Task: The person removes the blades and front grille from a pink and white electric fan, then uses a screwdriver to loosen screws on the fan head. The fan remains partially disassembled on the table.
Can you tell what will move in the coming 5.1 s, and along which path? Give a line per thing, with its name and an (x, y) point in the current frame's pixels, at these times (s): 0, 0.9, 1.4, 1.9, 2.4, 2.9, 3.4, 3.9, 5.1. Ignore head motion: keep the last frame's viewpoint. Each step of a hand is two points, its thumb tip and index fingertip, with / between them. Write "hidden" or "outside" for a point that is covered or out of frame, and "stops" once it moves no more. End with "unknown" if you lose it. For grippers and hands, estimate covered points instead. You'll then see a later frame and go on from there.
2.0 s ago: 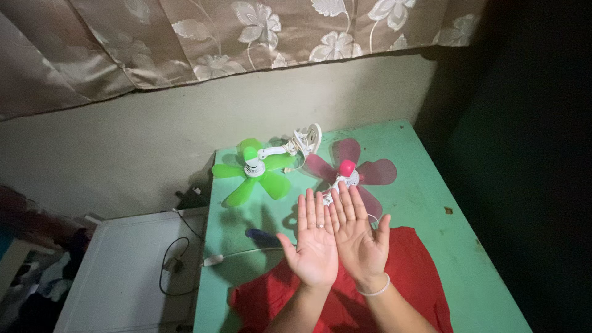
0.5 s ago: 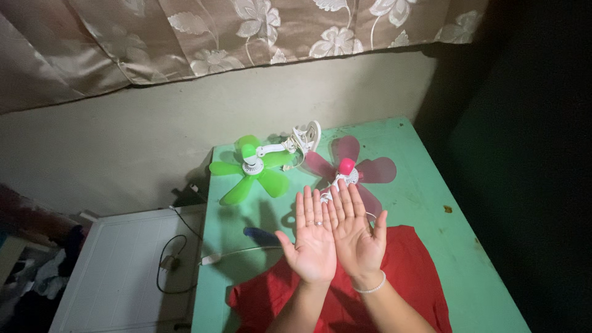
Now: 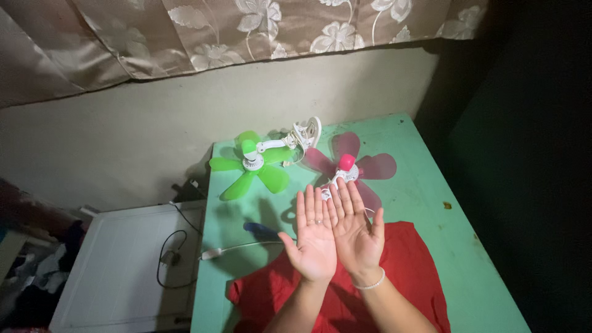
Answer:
pink and white clip fan body: (344, 175) (340, 180) (334, 159) (322, 234) (317, 256) (310, 268) (293, 281) (328, 301) (320, 275)
translucent pink fan blade: (377, 166) (377, 167) (386, 133) (376, 230) (375, 250) (374, 251) (370, 277) hidden (386, 253)
translucent pink fan blade: (346, 145) (345, 145) (342, 93) (356, 172) (356, 200) (340, 205) (334, 216) (344, 231) (344, 205)
translucent pink fan blade: (318, 161) (319, 162) (304, 122) (299, 176) (297, 196) (281, 208) (282, 217) (280, 253) (286, 215)
translucent pink fan blade: hidden hidden (319, 159) (288, 217) (287, 226) hidden hidden hidden hidden
translucent pink fan blade: (369, 196) (364, 199) (372, 165) (340, 247) hidden hidden hidden hidden hidden
left hand: (278, 234)/(303, 192) (345, 195)/(330, 188) (330, 186)/(329, 179) (300, 258)/(296, 234) (290, 259)/(278, 237) (314, 238)/(308, 221) (311, 252)/(317, 236) (326, 267)/(315, 245) (324, 242)/(317, 229)
right hand: (383, 206)/(348, 181) (305, 254)/(298, 254) (300, 257)/(295, 254) (413, 206)/(398, 192) (355, 238)/(357, 237) (359, 242)/(353, 235) (341, 268)/(344, 262) (345, 265)/(347, 264) (346, 248)/(353, 250)

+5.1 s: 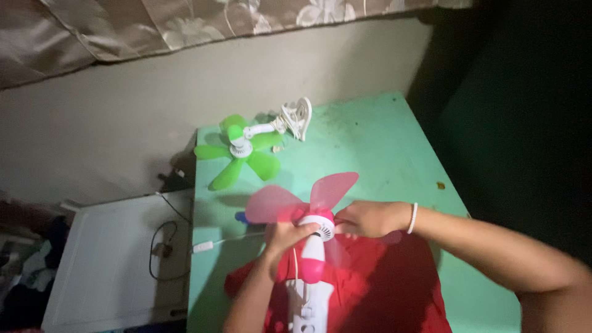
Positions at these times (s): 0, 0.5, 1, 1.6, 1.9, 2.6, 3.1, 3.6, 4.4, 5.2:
pink and white clip fan body: (313, 262) (314, 251) (306, 262) (302, 250) (313, 250) (315, 257) (315, 255) (310, 245) (308, 251) (306, 253)
translucent pink fan blade: (377, 235) hidden hidden (371, 251) stops
translucent pink fan blade: (333, 190) (334, 181) (327, 192) (335, 188) (349, 193) (326, 191) (325, 190) (342, 210) (371, 245) (374, 248)
translucent pink fan blade: (275, 204) (274, 196) (267, 205) (274, 191) (302, 188) (290, 228) (289, 225) (353, 187) (345, 194) (345, 193)
translucent pink fan blade: hidden hidden hidden hidden hidden (250, 201) (249, 198) (273, 179) stops
left hand: (315, 229)/(308, 216) (313, 222)/(308, 206) (307, 231)/(300, 216) (307, 224)/(309, 208) (326, 218)/(317, 172) (320, 228)/(313, 209) (323, 225)/(314, 206) (304, 200)/(270, 166) (311, 221)/(303, 200) (311, 221)/(305, 201)
right hand: (337, 234)/(344, 235) (334, 214)/(334, 211) (336, 220)/(335, 219) (351, 236)/(344, 229) (377, 190)/(369, 178) (344, 211)/(344, 211) (344, 208)/(343, 208) (341, 211)/(343, 207) (328, 225)/(334, 218) (331, 227)/(338, 221)

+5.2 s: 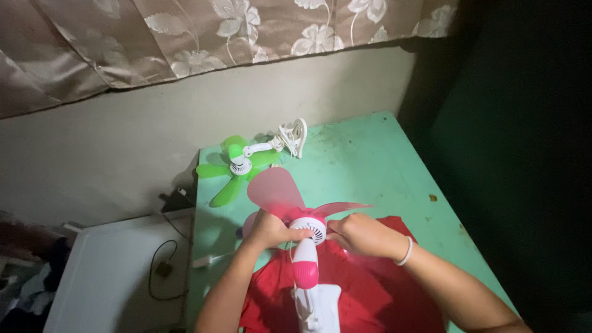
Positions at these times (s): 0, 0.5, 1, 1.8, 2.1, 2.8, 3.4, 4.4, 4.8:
pink and white clip fan body: (305, 266) (303, 265) (305, 261) (312, 281) (313, 295) (295, 221) (290, 222) (244, 213) (288, 230)
translucent pink fan blade: (372, 261) hidden hidden (373, 259) (379, 265) (325, 265) (327, 265) (332, 279) (365, 276)
translucent pink fan blade: (342, 207) (335, 201) (331, 196) (351, 214) (354, 232) (352, 218) (346, 220) (294, 182) (349, 219)
translucent pink fan blade: (276, 191) (268, 190) (264, 189) (275, 201) (282, 215) (326, 173) (322, 183) (254, 163) (315, 169)
translucent pink fan blade: (251, 224) hidden hidden hidden hidden (286, 186) (285, 198) (224, 201) (265, 185)
left hand: (310, 234)/(304, 215) (307, 230)/(297, 210) (305, 228)/(297, 207) (315, 244)/(310, 221) (311, 257)/(309, 235) (284, 203)/(280, 199) (313, 224)/(315, 226) (272, 215)/(269, 208) (304, 211)/(302, 202)
right hand: (330, 240)/(336, 235) (331, 233)/(337, 229) (330, 228)/(334, 224) (340, 245)/(349, 252) (337, 260)/(345, 264) (320, 233)/(310, 238) (313, 235)/(306, 248) (313, 260)/(320, 269) (341, 258)/(341, 245)

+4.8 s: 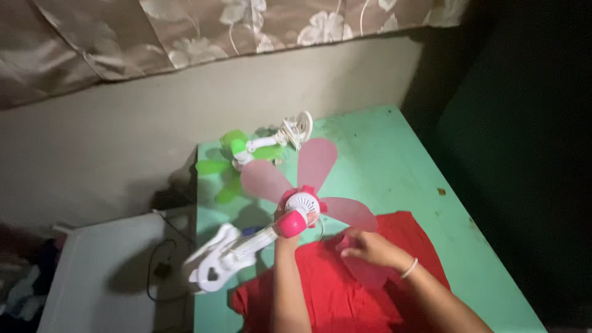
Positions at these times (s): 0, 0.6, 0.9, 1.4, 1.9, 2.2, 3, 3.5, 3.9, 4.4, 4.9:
pink and white clip fan body: (289, 225) (312, 238) (298, 228) (288, 223) (299, 230) (297, 226) (300, 233) (331, 245) (297, 234) (306, 240) (300, 239)
translucent pink fan blade: (351, 213) (364, 245) (350, 248) (326, 251) (329, 255) (338, 256) (341, 259) (343, 262) (342, 256) (339, 266) (337, 264)
translucent pink fan blade: (316, 163) (357, 183) (359, 191) (351, 195) (356, 201) (367, 211) (366, 202) (383, 216) (373, 218) (376, 222) (373, 214)
translucent pink fan blade: (265, 179) (300, 173) (308, 161) (308, 158) (314, 164) (329, 164) (318, 164) (356, 173) (334, 166) (337, 172) (328, 167)
left hand: (305, 206)/(303, 196) (333, 225)/(315, 193) (323, 209)/(319, 201) (316, 209)/(298, 193) (320, 210)/(306, 197) (328, 213)/(310, 191) (327, 213)/(313, 200) (342, 219)/(322, 196) (332, 221)/(313, 197) (336, 225)/(315, 199) (333, 219)/(308, 194)
right hand: (344, 253)/(343, 239) (342, 223)/(343, 227) (332, 220)/(332, 218) (317, 224)/(321, 225) (319, 229)/(321, 230) (329, 233)/(337, 233) (332, 232)/(332, 236) (333, 238)/(326, 235) (332, 240)/(340, 240) (331, 243)/(339, 246) (333, 238)/(334, 237)

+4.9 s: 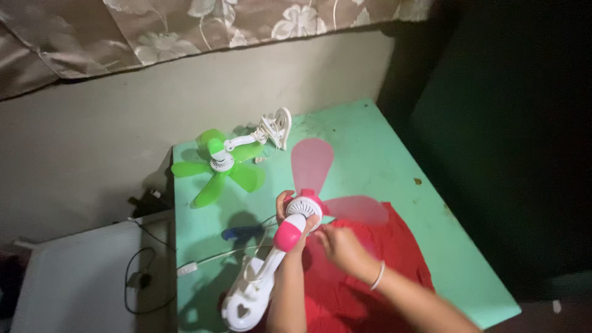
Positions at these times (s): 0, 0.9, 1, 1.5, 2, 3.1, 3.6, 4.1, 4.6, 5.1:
pink and white clip fan body: (286, 238) (284, 239) (282, 241) (262, 240) (299, 242) (307, 257) (295, 247) (291, 240) (283, 226) (280, 219)
translucent pink fan blade: (324, 261) (323, 265) (327, 268) (361, 263) (358, 256) stops
translucent pink fan blade: (357, 209) (356, 211) (357, 220) (338, 212) (348, 215) hidden hidden (354, 237) (354, 229) (349, 212)
translucent pink fan blade: (312, 165) (310, 167) (315, 170) (293, 165) (330, 174) (342, 185) (335, 180) (332, 181) (329, 172) (318, 153)
left hand: (318, 216)/(293, 193) (315, 217)/(300, 198) (303, 224)/(289, 205) (298, 220)/(284, 198) (324, 221)/(312, 203) (329, 236)/(317, 213) (325, 228)/(313, 208) (318, 229)/(310, 209) (310, 219)/(307, 197) (306, 205)/(299, 183)
right hand: (319, 235)/(320, 234) (315, 234)/(318, 236) (315, 242)/(319, 243) (340, 255)/(338, 245) (346, 220)/(353, 216) (336, 233)/(345, 225) (331, 227)/(337, 224) (325, 230)/(329, 226) (322, 216)/(322, 214) (315, 202)/(319, 199)

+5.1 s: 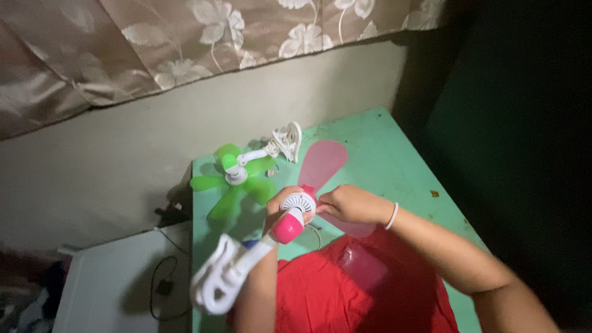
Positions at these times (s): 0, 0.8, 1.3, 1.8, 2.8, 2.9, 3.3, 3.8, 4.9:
pink and white clip fan body: (286, 229) (299, 230) (293, 240) (290, 240) (281, 249) (293, 252) (291, 262) (313, 273) (297, 240)
translucent pink fan blade: (351, 223) (365, 224) (359, 242) (367, 249) (378, 248) (371, 255) (366, 265) stops
translucent pink fan blade: (322, 164) (333, 162) (339, 179) (342, 187) (330, 184) (341, 189) (342, 199) (360, 245) (343, 260)
left hand: (312, 216)/(305, 194) (323, 218)/(313, 194) (320, 226)/(313, 201) (317, 234)/(315, 212) (313, 235)/(309, 215) (321, 238)/(315, 215) (322, 249)/(308, 207) (318, 243)/(318, 218) (329, 221)/(315, 205)
right hand: (319, 212)/(324, 210) (328, 214)/(336, 211) (328, 224)/(333, 222) (329, 232)/(332, 231) (350, 230)/(360, 231) (343, 234)/(347, 231) (356, 233)/(352, 211) (339, 234)/(343, 225) (330, 248)/(334, 248)

